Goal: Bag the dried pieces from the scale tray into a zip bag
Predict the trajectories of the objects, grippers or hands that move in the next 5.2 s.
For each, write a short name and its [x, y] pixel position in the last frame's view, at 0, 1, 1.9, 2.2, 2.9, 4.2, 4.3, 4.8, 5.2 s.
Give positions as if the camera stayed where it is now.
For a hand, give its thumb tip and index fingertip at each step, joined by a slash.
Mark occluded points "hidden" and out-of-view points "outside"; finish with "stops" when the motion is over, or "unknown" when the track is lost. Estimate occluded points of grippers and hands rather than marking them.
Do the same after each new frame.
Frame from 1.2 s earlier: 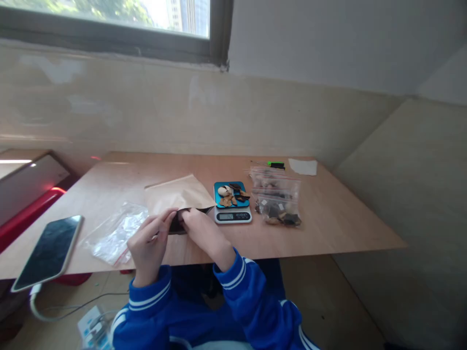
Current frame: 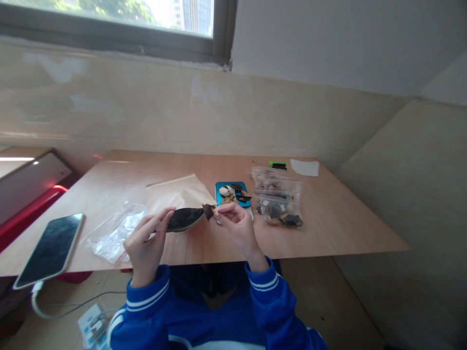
kraft paper pouch: [180, 196] [181, 194] [181, 196] [181, 193] [180, 187] stops
clear zip bag with red seal: hidden hidden hidden hidden hidden [213, 192] [214, 192] [213, 203] [195, 209]
clear zip bag with red seal: hidden hidden hidden hidden hidden hidden hidden [192, 187] [182, 200]
left hand: [171, 218]/[175, 217] [172, 217]/[175, 217] [173, 217]/[177, 216] [174, 217]/[175, 225] [146, 239]/[139, 233] [210, 219]/[209, 214] [210, 219]/[209, 215] [192, 213]/[186, 201] [179, 214]/[177, 200]
right hand: [215, 214]/[217, 211] [211, 218]/[211, 216] [194, 221]/[193, 220] [189, 221]/[189, 215] [180, 248]/[173, 250] [213, 213]/[212, 210] [213, 213]/[212, 215] [229, 210]/[230, 217] [231, 206]/[229, 198]

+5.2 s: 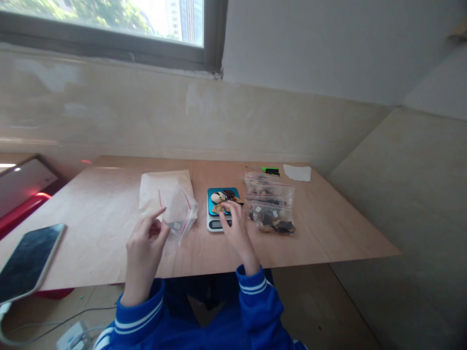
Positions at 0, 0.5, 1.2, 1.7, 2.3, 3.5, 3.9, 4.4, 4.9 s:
clear zip bag with red seal: [184, 218] [187, 223] [191, 225] [194, 226] [193, 228] [188, 224] [188, 224] [191, 225] [192, 227]
clear zip bag with red seal: [169, 208] [159, 215] [159, 217] [158, 220] [157, 223] [158, 214] stops
bunch of dark dried slices: [235, 199] [230, 202] [230, 204] [218, 199] [200, 220] [188, 228] [188, 228] [193, 228] [193, 231]
pale round dried slice with tan pieces: [216, 197] [216, 197] [216, 197] [216, 197] [216, 197] [216, 196] [214, 190] [198, 209] [196, 218]
left hand: [166, 223]/[165, 208] [173, 221]/[176, 216] [181, 222]/[177, 226] [185, 220]/[181, 226] [188, 220]/[182, 225] [176, 218]/[171, 225] [177, 219]/[171, 225] [182, 218]/[176, 225] [184, 219]/[178, 226]
right hand: [222, 213]/[220, 205] [225, 207]/[225, 201] [230, 206]/[225, 201] [222, 203]/[220, 197] [194, 223]/[187, 218] [217, 201]/[215, 193] [216, 193]/[216, 188] [197, 212]/[198, 210] [198, 219]/[204, 203]

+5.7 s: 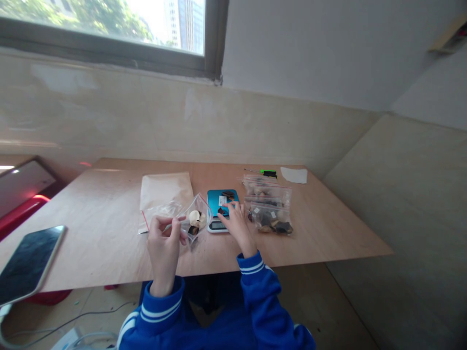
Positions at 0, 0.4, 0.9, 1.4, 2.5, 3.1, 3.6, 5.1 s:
clear zip bag with red seal: [193, 223] [193, 223] [193, 224] [187, 223] [189, 224] [189, 227] [204, 236] [211, 233]
bunch of dark dried slices: [193, 230] [192, 231] [192, 232] [186, 233] [186, 232] [190, 234] [198, 246] [202, 238]
pale round dried slice with tan pieces: [195, 217] [194, 218] [195, 219] [187, 220] [188, 220] [190, 221] [208, 231] [211, 228]
small brown dried pieces: [228, 197] [228, 197] [230, 199] [227, 194] [235, 200] [198, 212] hidden hidden
left hand: [179, 219]/[173, 225] [179, 219]/[172, 225] [180, 218]/[173, 226] [173, 219]/[166, 226] [173, 219]/[166, 228] [177, 219]/[170, 226] [185, 222]/[178, 231] [187, 220]/[180, 214]
right hand: [221, 212]/[222, 206] [221, 215]/[222, 210] [223, 195]/[218, 192] [227, 193]/[225, 192] [232, 200]/[230, 198] [195, 218]/[191, 214] [222, 210]/[212, 206] [248, 211]/[243, 222]

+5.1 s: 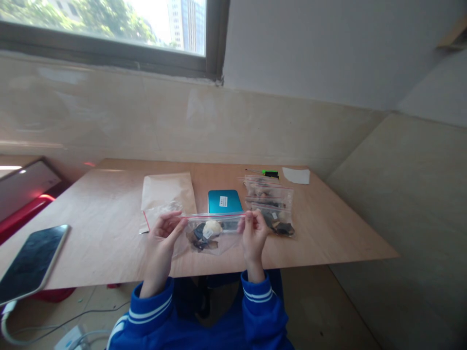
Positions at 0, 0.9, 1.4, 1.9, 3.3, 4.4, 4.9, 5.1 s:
clear zip bag with red seal: [212, 233] [205, 242] [204, 244] [205, 244] [203, 244] [201, 244] [197, 242] [197, 240]
clear zip bag with red seal: [163, 216] [162, 225] [162, 224] [163, 226] [162, 223] [163, 220] [162, 218] [164, 224]
bunch of dark dried slices: [202, 238] [203, 245] [201, 248] [204, 248] [199, 249] [194, 248] [187, 248] [185, 245]
pale round dried slice with tan pieces: [212, 228] hidden hidden hidden [212, 253] [211, 249] [207, 248] [204, 245]
left hand: [187, 221]/[181, 214] [202, 228]/[199, 223] [201, 227]/[199, 228] [204, 229]/[202, 231] [200, 227]/[199, 226] [191, 228]/[194, 226] [180, 224]/[182, 223] [175, 223]/[175, 222]
right hand: [249, 211]/[244, 222] [206, 230]/[206, 233] [205, 229]/[206, 231] [212, 226]/[207, 235] [204, 228]/[203, 232] [208, 227]/[204, 230] [212, 228]/[208, 227] [225, 222]/[218, 229]

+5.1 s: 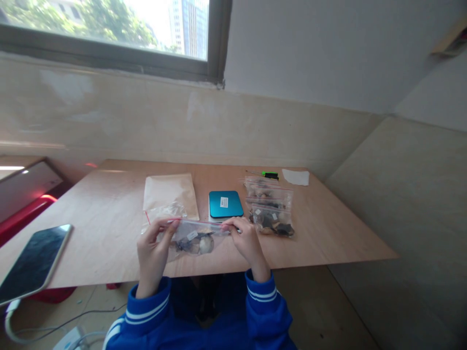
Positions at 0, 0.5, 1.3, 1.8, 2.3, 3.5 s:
clear zip bag with red seal: [199, 239] [198, 236] [220, 233] [275, 231] [272, 227] [275, 231]
clear zip bag with red seal: [166, 224] [167, 225] [174, 237] [175, 239] [175, 239] hidden
bunch of dark dried slices: [188, 244] [185, 242] [220, 240] [271, 235] stops
pale round dried slice with tan pieces: [206, 244] [206, 240] [235, 229] [286, 235] hidden [286, 238]
left hand: [177, 223]/[177, 221] [171, 220]/[175, 224] [174, 220]/[184, 219] [169, 224]/[170, 221] [164, 227]/[151, 219] unknown
right hand: [226, 222]/[219, 229] [228, 221]/[225, 225] [239, 212]/[238, 218] [294, 223]/[306, 224] [278, 214]/[277, 211] [196, 194]/[194, 193]

